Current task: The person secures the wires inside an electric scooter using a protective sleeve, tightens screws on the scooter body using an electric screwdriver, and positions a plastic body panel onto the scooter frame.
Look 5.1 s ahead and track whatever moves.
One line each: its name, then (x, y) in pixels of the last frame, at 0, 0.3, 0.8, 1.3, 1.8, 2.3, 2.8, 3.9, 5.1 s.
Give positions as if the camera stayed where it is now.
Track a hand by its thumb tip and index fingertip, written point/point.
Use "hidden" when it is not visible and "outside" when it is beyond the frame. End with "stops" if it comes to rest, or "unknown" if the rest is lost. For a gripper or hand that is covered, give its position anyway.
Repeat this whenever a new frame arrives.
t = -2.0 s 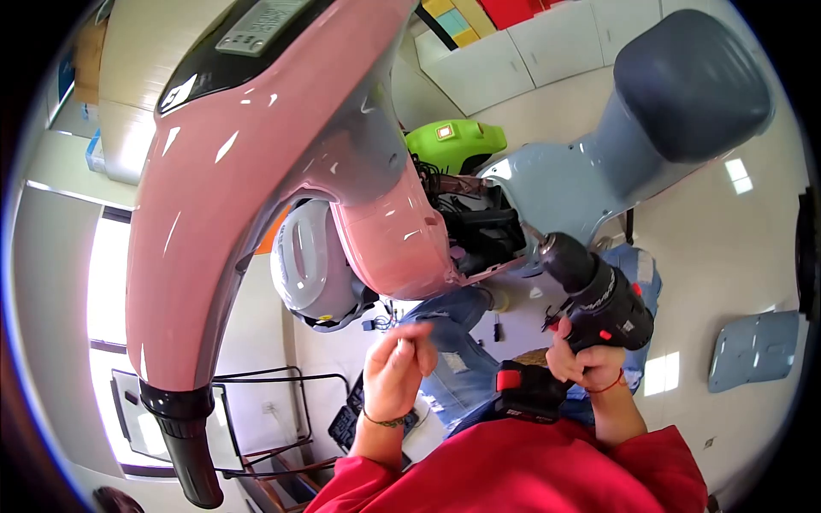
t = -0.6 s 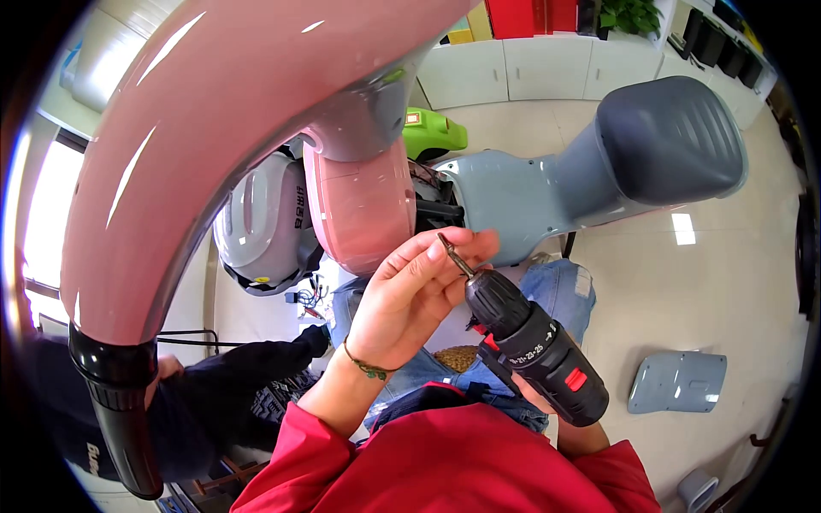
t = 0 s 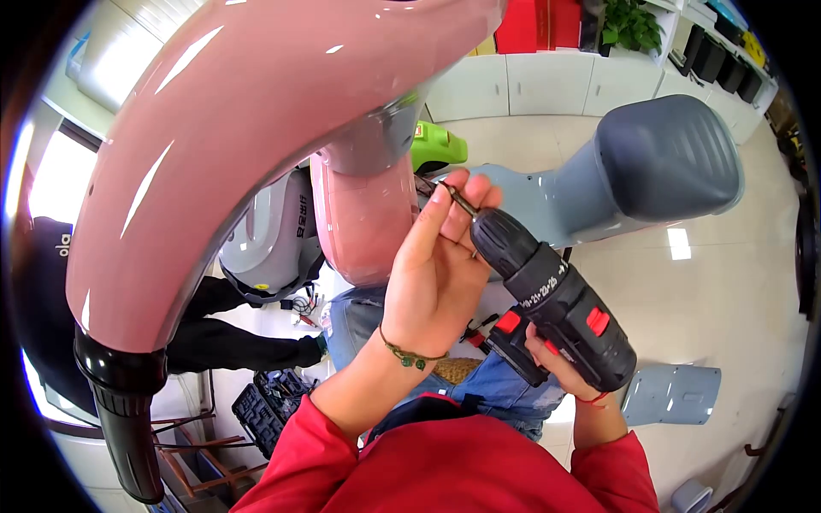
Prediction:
black and red cordless drill: (554, 303) (556, 266) (547, 246) (542, 247) (542, 245) (540, 252) (541, 252) (533, 250) (537, 243)
small metal screw: (444, 186) (421, 150) (410, 144) (411, 144) (404, 142) (409, 145) (409, 145) hidden (382, 157)
left hand: (434, 196)/(460, 178) (415, 158)/(435, 139) (407, 153)/(426, 134) (408, 154)/(430, 133) (451, 308)/(453, 260) (364, 345)/(356, 325) (376, 349)/(367, 324) (375, 347)/(366, 326) (380, 345)/(374, 324)
right hand: (531, 341)/(530, 331) (532, 312)/(528, 289) (528, 297)/(517, 260) (519, 293)/(507, 251) (519, 297)/(512, 268) (516, 305)/(514, 288) (513, 304)/(507, 288) (509, 283)/(506, 269) (523, 236)/(523, 242)

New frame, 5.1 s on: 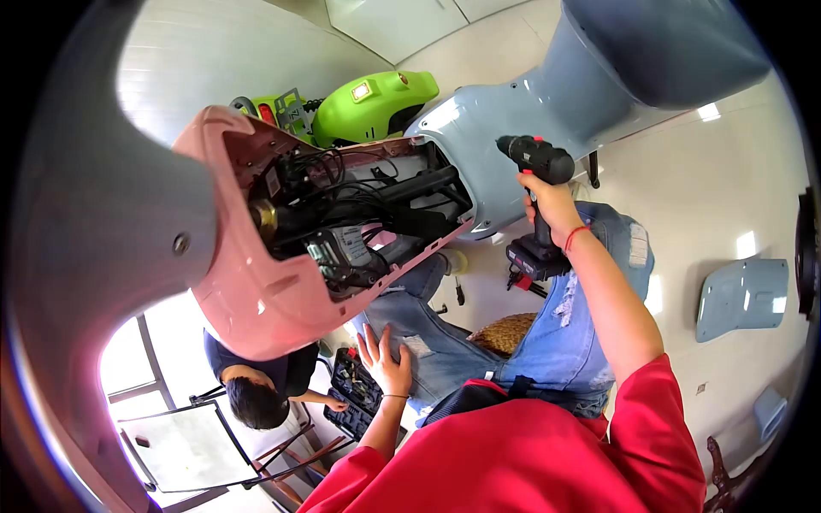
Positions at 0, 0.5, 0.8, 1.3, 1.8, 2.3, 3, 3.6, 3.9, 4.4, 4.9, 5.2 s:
black and red cordless drill: (541, 180) (523, 188) (524, 178) (520, 179) (505, 211) (494, 229) (472, 226) (458, 247) (468, 273) stops
left hand: (403, 349)/(389, 329) (404, 342)/(391, 320) (405, 336)/(389, 316) (402, 341)/(387, 322) (399, 344)/(387, 326) (402, 339)/(390, 320) (474, 271)/(460, 250) (474, 301)/(479, 285) (488, 294)/(494, 294) (489, 312)/(494, 298) (494, 320)/(496, 307) (484, 303)/(487, 296)
right hand: (519, 177)/(523, 183) (501, 192)/(510, 204) (504, 187)/(512, 194) (509, 184)/(507, 186) (509, 230)/(495, 234) (500, 249)/(486, 254) (483, 255)/(475, 218) (442, 271)/(437, 237) (358, 299)/(360, 250) (359, 262)/(355, 235) (347, 264)/(352, 227) (386, 260)/(386, 229)

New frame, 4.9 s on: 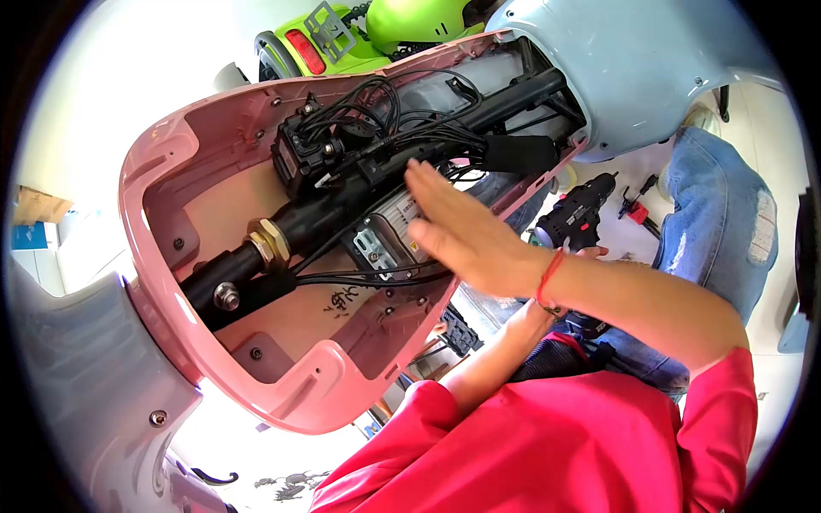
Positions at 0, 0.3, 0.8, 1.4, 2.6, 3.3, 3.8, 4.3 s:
black and red cordless drill: (576, 218) (579, 213) (578, 210) (582, 207) hidden hidden (580, 226) (658, 191)
left hand: (601, 281)/(606, 261) (593, 258)/(597, 246) (592, 251)/(595, 244) (595, 244)/(597, 241) unknown
right hand: (411, 242)/(419, 177) (467, 231)/(468, 178) (422, 253)/(437, 230) (414, 260)/(435, 221) (492, 284)/(463, 249) (496, 294)/(469, 256) (605, 252)/(627, 240) (632, 205)/(633, 192)

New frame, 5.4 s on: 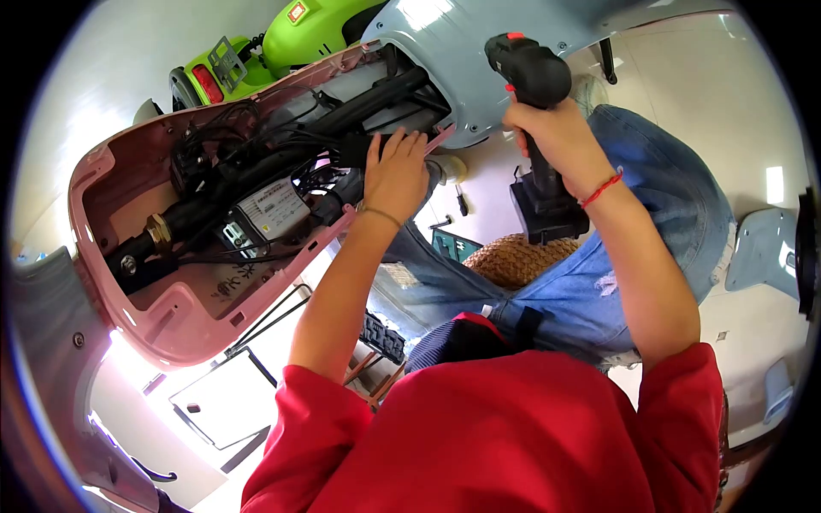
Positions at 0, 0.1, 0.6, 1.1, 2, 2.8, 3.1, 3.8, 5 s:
black and red cordless drill: (536, 103) (537, 96) (646, 193) (740, 237) (687, 225) (683, 232) (686, 242) stops
curved blue-gray plastic cover panel: (765, 251) (765, 251) (765, 251) (765, 251) (765, 251) (765, 251) (765, 251) (784, 260) (721, 341)
left hand: (417, 162)/(419, 143) (431, 188)/(434, 165) (418, 294)/(423, 278) (418, 268)/(426, 253) (414, 268)/(421, 258) (435, 282)/(437, 271) (443, 281)/(442, 269) (453, 283)/(455, 269) (501, 271)/(520, 225)
right hand: (509, 118)/(517, 126) (507, 112)/(515, 124) (622, 117)/(617, 132) (730, 227)/(728, 226) (674, 238)/(690, 233) (675, 244)/(688, 240) (715, 267)/(718, 277) (763, 318)/(765, 307) unknown

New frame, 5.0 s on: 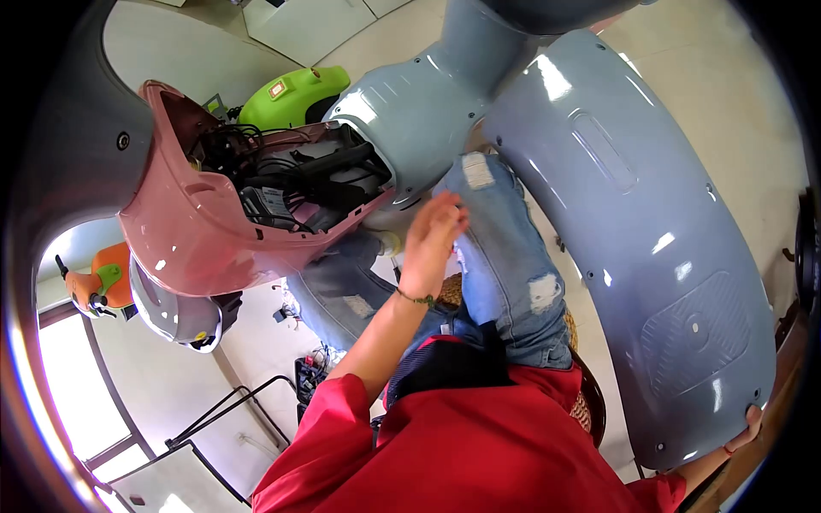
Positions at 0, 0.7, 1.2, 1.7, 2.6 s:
curved blue-gray plastic cover panel: (641, 244) (547, 215) (519, 200) (432, 202) (396, 205)
left hand: (451, 213)/(456, 197) (369, 176)/(380, 156) (351, 152)/(363, 144) (414, 316)/(417, 281) (372, 243)/(379, 271)
right hand: (756, 415)/(766, 394) (742, 339)/(742, 319) (716, 212)/(694, 209) (514, 252)/(484, 239) (474, 288)/(458, 227)

